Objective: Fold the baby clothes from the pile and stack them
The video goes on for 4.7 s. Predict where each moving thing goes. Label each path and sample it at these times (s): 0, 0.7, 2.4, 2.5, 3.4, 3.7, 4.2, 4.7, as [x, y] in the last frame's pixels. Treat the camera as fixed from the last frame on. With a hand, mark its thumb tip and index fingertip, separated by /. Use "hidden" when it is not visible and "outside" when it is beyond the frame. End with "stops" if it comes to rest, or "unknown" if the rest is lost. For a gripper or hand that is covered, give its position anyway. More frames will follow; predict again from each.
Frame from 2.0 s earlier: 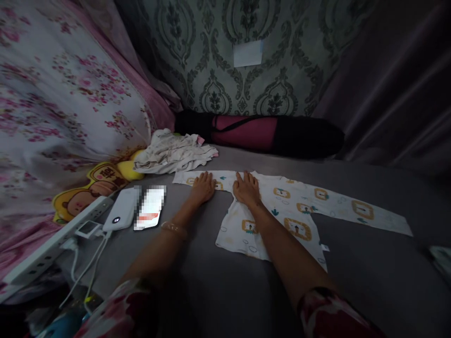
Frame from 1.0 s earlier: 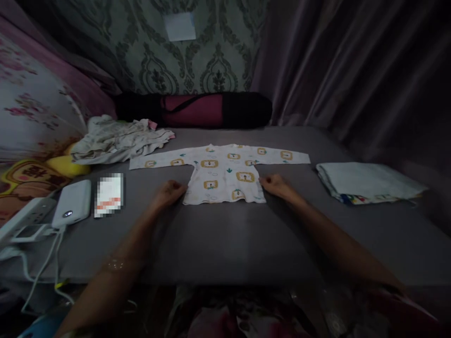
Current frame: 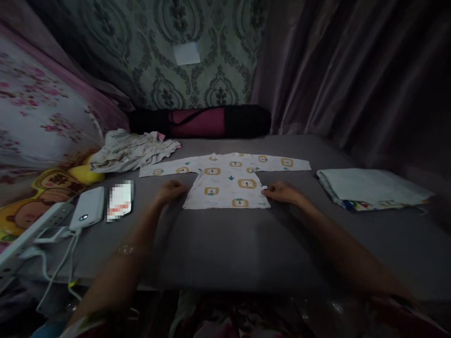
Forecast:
left hand: [189, 188]/[184, 194] [195, 170]/[193, 172] [216, 178]/[212, 170] [216, 178]/[212, 170] [244, 161]/[245, 162] [256, 163]/[256, 158] [262, 169]/[257, 158] [264, 171]/[259, 157]
right hand: [261, 190]/[268, 195] [260, 167]/[258, 168] [294, 155]/[292, 154] [298, 158]/[299, 157] [298, 154]/[304, 151] [306, 143]/[313, 138] [302, 136]/[309, 132] [293, 133]/[299, 128]

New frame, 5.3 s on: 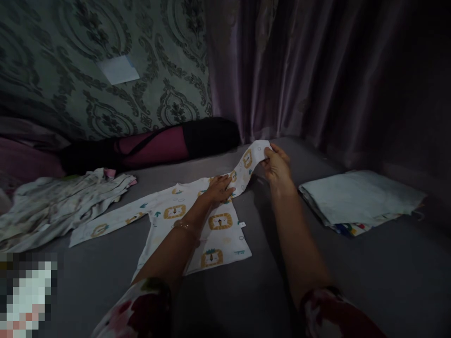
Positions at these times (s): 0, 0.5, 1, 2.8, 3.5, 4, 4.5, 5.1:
left hand: [234, 190]/[233, 179] [235, 188]/[231, 175] [183, 184]/[186, 186] [174, 198]/[177, 186] [150, 191]/[152, 188] [135, 201]/[141, 201] [126, 205]/[127, 204] [99, 227]/[82, 234]
right hand: [265, 149]/[270, 142] [257, 153]/[261, 148] [219, 169]/[222, 158] [218, 189]/[220, 178] [207, 186]/[214, 176] [192, 192]/[196, 181] [184, 194]/[187, 184] [166, 203]/[172, 190]

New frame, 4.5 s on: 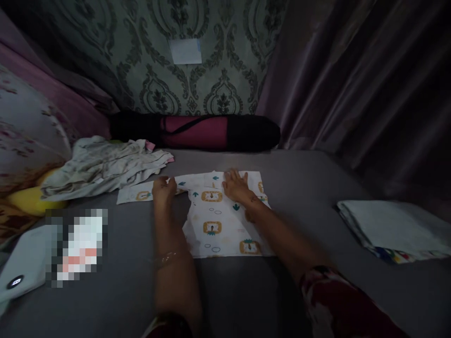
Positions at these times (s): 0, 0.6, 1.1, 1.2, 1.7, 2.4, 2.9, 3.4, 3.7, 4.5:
left hand: [172, 179]/[170, 178] [146, 193]/[130, 196] [144, 188]/[146, 186] [141, 187]/[144, 186] [145, 157]/[150, 158] [184, 152]/[184, 152] [193, 165]/[195, 163] [199, 186]/[203, 174] [200, 186]/[203, 174] [226, 182]/[219, 174]
right hand: [222, 183]/[223, 173] [205, 187]/[208, 176] [204, 186]/[206, 177] [202, 183]/[202, 180] [187, 189]/[193, 180] [211, 169]/[209, 172] [253, 169]/[235, 173] unknown

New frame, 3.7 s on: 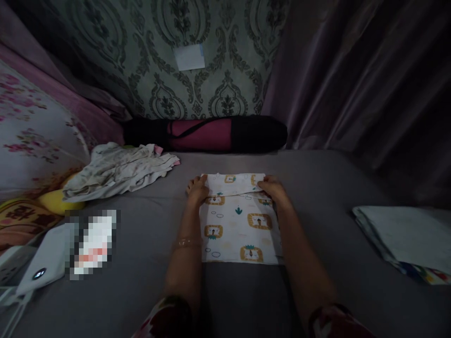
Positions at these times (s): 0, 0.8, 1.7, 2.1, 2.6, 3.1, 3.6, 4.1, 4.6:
left hand: [203, 189]/[207, 177] [229, 184]/[223, 176] [226, 182]/[214, 174] [218, 181]/[208, 176] [210, 181]/[202, 176] [227, 182]/[218, 175] [234, 186]/[231, 178] [227, 184]/[221, 176] [222, 200]/[216, 186]
right hand: [258, 185]/[257, 184] [233, 189]/[229, 179] [236, 185]/[238, 176] [246, 182]/[255, 174] [253, 181]/[262, 175] [244, 183]/[250, 174] [237, 185]/[239, 176] [230, 189]/[229, 180] [232, 205]/[233, 191]

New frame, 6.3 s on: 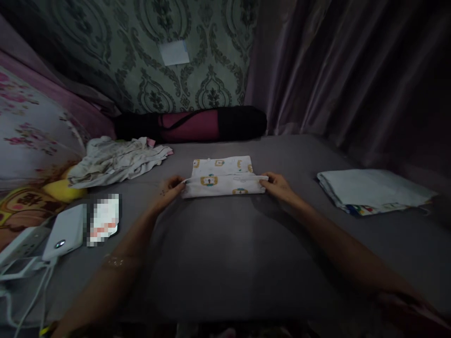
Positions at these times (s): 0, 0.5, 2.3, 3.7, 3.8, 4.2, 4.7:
white long-sleeved baby shirt with lion print: [223, 178] [222, 173] stops
left hand: [186, 184]/[186, 184] [193, 164]/[194, 164] [190, 184]/[186, 187] [220, 165]/[217, 159] [220, 167]/[217, 161] [215, 163]/[210, 158] [209, 163]/[202, 159]
right hand: [261, 181]/[256, 180] [252, 159]/[252, 159] [253, 178]/[257, 182] [224, 165]/[225, 157] [225, 166]/[225, 160] [229, 163]/[233, 155] [234, 163]/[239, 156]

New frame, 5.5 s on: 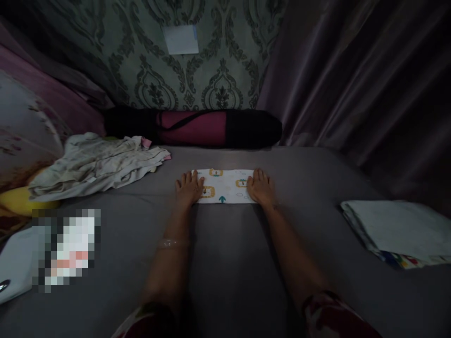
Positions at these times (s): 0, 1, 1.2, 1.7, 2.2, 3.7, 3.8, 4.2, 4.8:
white long-sleeved baby shirt with lion print: [226, 186] [226, 186] [226, 186] [226, 186] [226, 186] [226, 186] [226, 186] [227, 186] [231, 175]
left hand: [202, 178]/[194, 171] [221, 182]/[215, 172] [226, 181]/[222, 171] [221, 173]/[220, 168] [219, 178]/[215, 170] [204, 174]/[205, 171] [202, 175]/[204, 172] [202, 177]/[203, 173] [198, 164]/[198, 155]
right hand: [250, 177]/[256, 169] [238, 180]/[241, 171] [235, 179]/[237, 168] [226, 180]/[227, 170] [227, 179]/[230, 170] [246, 175]/[247, 173] [248, 173]/[247, 173] [249, 177]/[245, 173] [265, 166]/[261, 160]

